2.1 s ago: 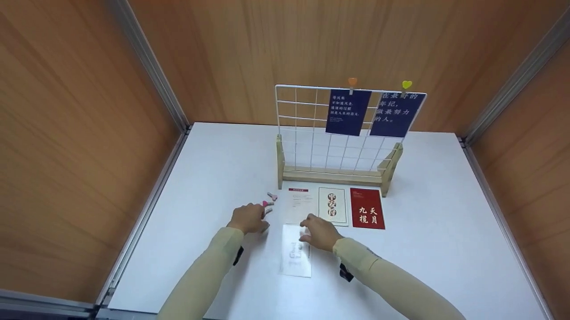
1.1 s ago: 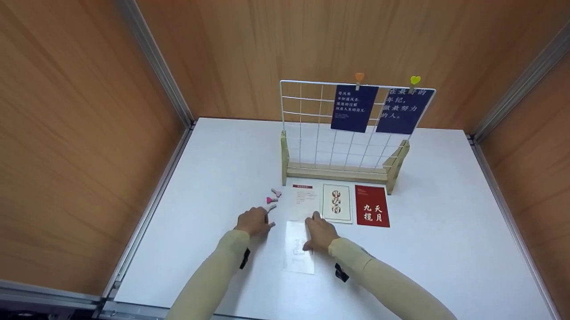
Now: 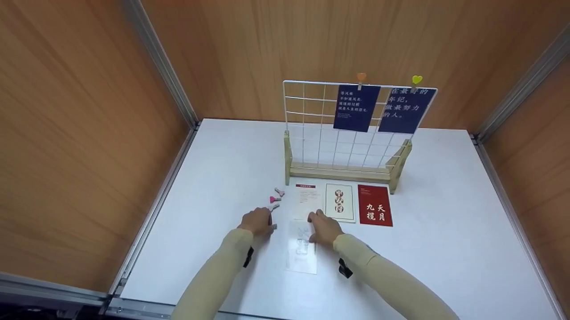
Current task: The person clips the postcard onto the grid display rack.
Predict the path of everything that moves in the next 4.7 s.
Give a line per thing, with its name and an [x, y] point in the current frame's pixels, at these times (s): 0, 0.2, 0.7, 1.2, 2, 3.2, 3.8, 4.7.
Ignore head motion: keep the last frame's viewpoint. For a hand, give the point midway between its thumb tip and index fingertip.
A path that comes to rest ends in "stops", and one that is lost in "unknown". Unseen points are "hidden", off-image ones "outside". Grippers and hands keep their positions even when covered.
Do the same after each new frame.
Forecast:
white Good Luck postcard: [302, 247] [302, 247] [302, 245] [302, 242] [302, 233] [303, 172] [307, 151] [305, 115]
left hand: [270, 227] [271, 224] [271, 217] [271, 216] [273, 218] [272, 211] [273, 205] [272, 198]
right hand: [304, 232] [304, 231] [305, 227] [305, 223] [306, 218] [310, 162] [315, 141] [315, 104]

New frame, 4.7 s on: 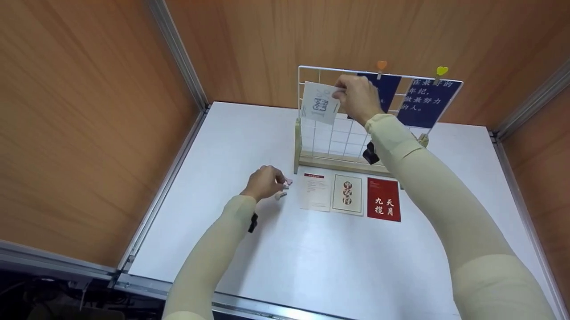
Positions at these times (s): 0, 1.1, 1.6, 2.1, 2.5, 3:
white Good Luck postcard: [320, 103] [319, 90] stops
left hand: [280, 186] [284, 163] [299, 119] [311, 83] [315, 65] [321, 62]
right hand: [330, 92] [327, 72] stops

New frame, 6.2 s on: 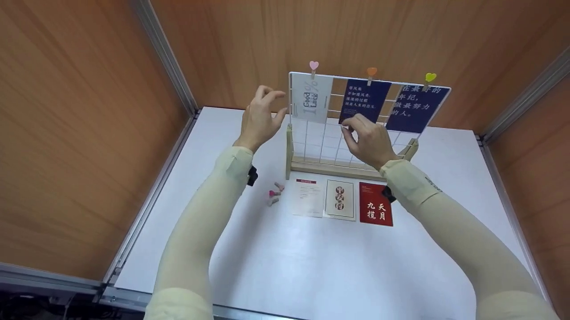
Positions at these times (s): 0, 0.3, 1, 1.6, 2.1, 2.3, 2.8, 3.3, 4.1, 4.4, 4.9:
left hand: [283, 102] [278, 125] [274, 170] [272, 186] [267, 197] [267, 201] [265, 201] [265, 202] [265, 201] [267, 201] [268, 198]
right hand: [339, 127] [349, 143] [372, 174] [379, 195] [375, 198] [374, 202] [375, 203] [376, 202] [381, 196] [383, 192] [389, 185]

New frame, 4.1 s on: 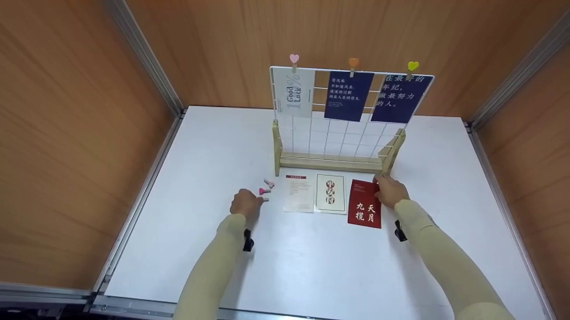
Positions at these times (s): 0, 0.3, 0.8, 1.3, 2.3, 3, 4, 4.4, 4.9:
red postcard with Chinese characters: [364, 204] [366, 200] [369, 192] [370, 181] [374, 151] stops
gray-green heart clip: [265, 200] [265, 200] [265, 196] [269, 191] [277, 190] [302, 176] [355, 142] hidden hidden
left hand: [255, 200] [256, 199] [257, 196] [263, 191] [271, 187] [296, 171] [351, 142] [364, 137] [369, 131]
right hand: [371, 188] [373, 184] [378, 177] [380, 171] [385, 142] [385, 136] stops

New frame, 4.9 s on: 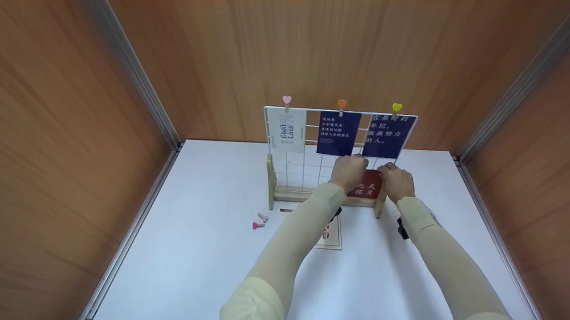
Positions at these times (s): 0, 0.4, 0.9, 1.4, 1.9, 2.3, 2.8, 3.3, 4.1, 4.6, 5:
cream postcard with red emblem and dark border: [329, 234] [329, 234] [329, 234] [329, 234] [329, 234] [329, 234] [329, 234] [329, 234] [329, 234] [314, 229] [313, 230]
left hand: [361, 165] [363, 166] [363, 168] [364, 169] [360, 169] [340, 171] [316, 174] [294, 176] [265, 191] [258, 203] [263, 212]
right hand: [375, 172] [375, 171] [376, 172] [375, 172] [375, 172] [375, 172] [361, 180] [339, 194] [329, 217] [326, 223] [327, 223]

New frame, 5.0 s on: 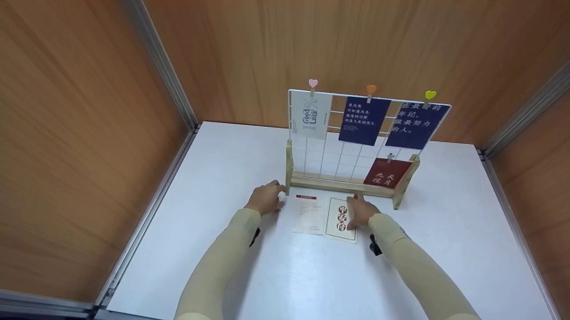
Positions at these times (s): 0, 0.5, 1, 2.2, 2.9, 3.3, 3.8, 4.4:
cream postcard with red emblem and dark border: [342, 219] [342, 220] [340, 219] [345, 213] [347, 208] [348, 195] [348, 173] [347, 168]
hot pink heart clip: hidden hidden hidden hidden hidden [297, 195] [307, 186] [320, 176]
left hand: [280, 197] [281, 202] [280, 200] [278, 200] [285, 199] [295, 195] [303, 187] [317, 176]
right hand: [343, 212] [345, 211] [350, 204] [353, 196] [353, 194] [354, 183] [353, 166] [354, 158]

